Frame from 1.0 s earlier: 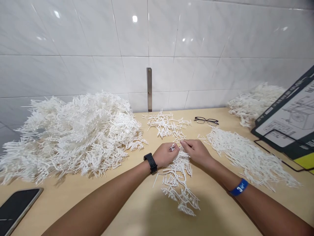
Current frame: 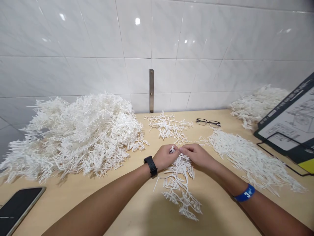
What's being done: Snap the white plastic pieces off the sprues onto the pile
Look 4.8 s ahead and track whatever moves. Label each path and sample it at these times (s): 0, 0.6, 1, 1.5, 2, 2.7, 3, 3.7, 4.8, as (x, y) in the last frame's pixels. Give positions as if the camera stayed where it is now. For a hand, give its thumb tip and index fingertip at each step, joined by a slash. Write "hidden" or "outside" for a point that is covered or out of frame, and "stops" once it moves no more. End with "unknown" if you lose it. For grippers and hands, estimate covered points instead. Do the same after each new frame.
white branching plastic sprue: (181, 182) (179, 188) (177, 180) (178, 181) (176, 180) (176, 180) (176, 178) (179, 183) (171, 187)
left hand: (180, 150)/(177, 156) (181, 158)/(178, 161) (177, 148)/(171, 151) (179, 149)/(176, 153) (176, 145)/(174, 148) (183, 154)/(178, 153) (181, 152)/(177, 152) (184, 157)/(180, 160) (182, 159)/(177, 163)
right hand: (180, 148)/(187, 157) (182, 158)/(190, 165) (210, 131)/(209, 134) (179, 150)/(186, 160) (175, 160)/(181, 163) (180, 149)/(183, 157) (179, 152)/(185, 159) (180, 156)/(188, 161) (190, 150)/(196, 159)

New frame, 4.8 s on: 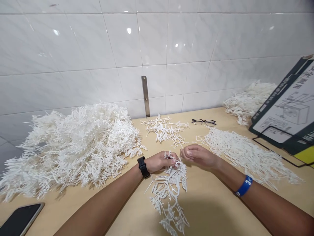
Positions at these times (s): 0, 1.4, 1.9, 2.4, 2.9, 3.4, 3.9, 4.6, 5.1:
white branching plastic sprue: (169, 190) (169, 189) (170, 187) (170, 186) (171, 188) (170, 190) (174, 184) stops
left hand: (177, 161)/(174, 165) (177, 157)/(173, 162) (177, 153)/(173, 159) (178, 153)/(175, 158) (180, 156)/(176, 155) (180, 156)/(175, 158) (176, 150)/(171, 152) (177, 155)/(173, 156) (178, 153)/(173, 153)
right hand: (185, 151)/(192, 159) (179, 156)/(188, 163) (190, 135)/(189, 139) (187, 139)/(189, 147) (173, 158)/(181, 164) (175, 160)/(186, 166) (187, 140)/(200, 149) (175, 159)/(182, 167) (183, 143)/(192, 153)

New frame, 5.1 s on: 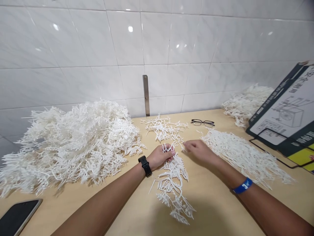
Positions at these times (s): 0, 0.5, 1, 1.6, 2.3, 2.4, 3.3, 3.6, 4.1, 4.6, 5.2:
white branching plastic sprue: (174, 183) (173, 184) (175, 182) (175, 186) (174, 183) (174, 183) (178, 175) (181, 177) (189, 176) (190, 177) (187, 180)
left hand: (178, 152)/(173, 153) (178, 154)/(174, 156) (177, 151)/(172, 152) (180, 155)/(174, 157) (167, 139)/(172, 140) (165, 139)/(170, 141) (172, 147)/(170, 150) (174, 148)/(174, 148) (177, 153)/(169, 158) (176, 149)/(175, 145) (178, 154)/(179, 151)
right hand: (183, 143)/(192, 153) (175, 159)/(182, 165) (196, 138)/(206, 145) (176, 162)/(185, 166) (176, 156)/(177, 156) (176, 156)/(177, 156) (177, 154)/(181, 152) (178, 150)/(183, 156) (182, 143)/(183, 151) (180, 146)/(182, 153) (174, 155)/(170, 151)

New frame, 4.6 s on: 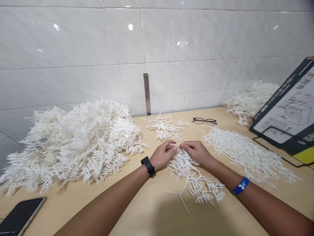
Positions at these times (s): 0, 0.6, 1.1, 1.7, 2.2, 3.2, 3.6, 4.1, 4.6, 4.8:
white branching plastic sprue: (191, 176) (188, 179) (188, 179) (190, 180) (188, 179) (180, 188) stops
left hand: (177, 148)/(176, 144) (179, 153)/(180, 150) (179, 153)/(181, 149) (181, 153)/(170, 161) (180, 157)/(181, 159) (182, 155)/(178, 164) (181, 156)/(180, 164) (181, 154)/(179, 164) (186, 164)/(182, 160) (185, 165)/(185, 158)
right hand: (181, 145)/(183, 152) (176, 154)/(172, 150) (179, 147)/(173, 146) (180, 146)/(182, 154) (180, 154)/(174, 156) (194, 136)/(189, 137) (177, 149)/(182, 162) (194, 134)/(201, 145) (182, 144)/(194, 152) (175, 157)/(180, 158)

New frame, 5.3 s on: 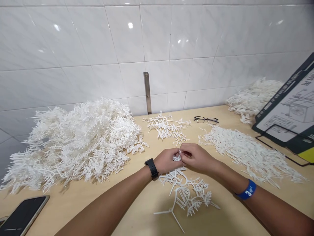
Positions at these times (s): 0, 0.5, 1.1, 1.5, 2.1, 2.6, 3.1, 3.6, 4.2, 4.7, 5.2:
white branching plastic sprue: (184, 187) (183, 187) (185, 185) (185, 174) (187, 178) (188, 174) (187, 174) (187, 174) (187, 171) (187, 174) (184, 172)
left hand: (185, 163)/(184, 159) (184, 158)/(182, 163) (185, 160)/(185, 160) (183, 150)/(181, 155) (188, 164)/(181, 152) (184, 153)/(180, 155) (182, 155)/(178, 156) (182, 153)/(180, 156) (183, 152)/(178, 155) (182, 153)/(176, 156) (180, 152)/(173, 156)
right hand: (182, 154)/(187, 158) (202, 133)/(210, 138) (178, 151)/(186, 161) (181, 144)/(184, 153) (186, 138)/(195, 148) (181, 147)/(189, 156) (194, 134)/(199, 144) (183, 145)/(189, 151) (186, 139)/(194, 148) (193, 135)/(201, 144) unknown

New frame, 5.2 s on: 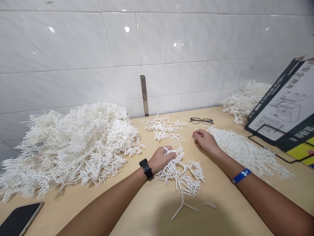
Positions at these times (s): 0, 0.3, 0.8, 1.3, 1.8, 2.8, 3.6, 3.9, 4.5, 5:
white branching plastic sprue: (181, 173) (171, 171) (169, 170) (168, 171) (171, 169) (177, 167) (177, 171) (176, 171) (170, 171) (173, 168)
left hand: (176, 153)/(170, 157) (168, 149)/(165, 154) (168, 151)/(164, 154) (166, 149)/(164, 154) (171, 149)/(167, 155) (174, 146)/(171, 152) (174, 148)/(172, 154) (176, 151)/(171, 158) (172, 149)/(166, 155) (174, 149)/(170, 154)

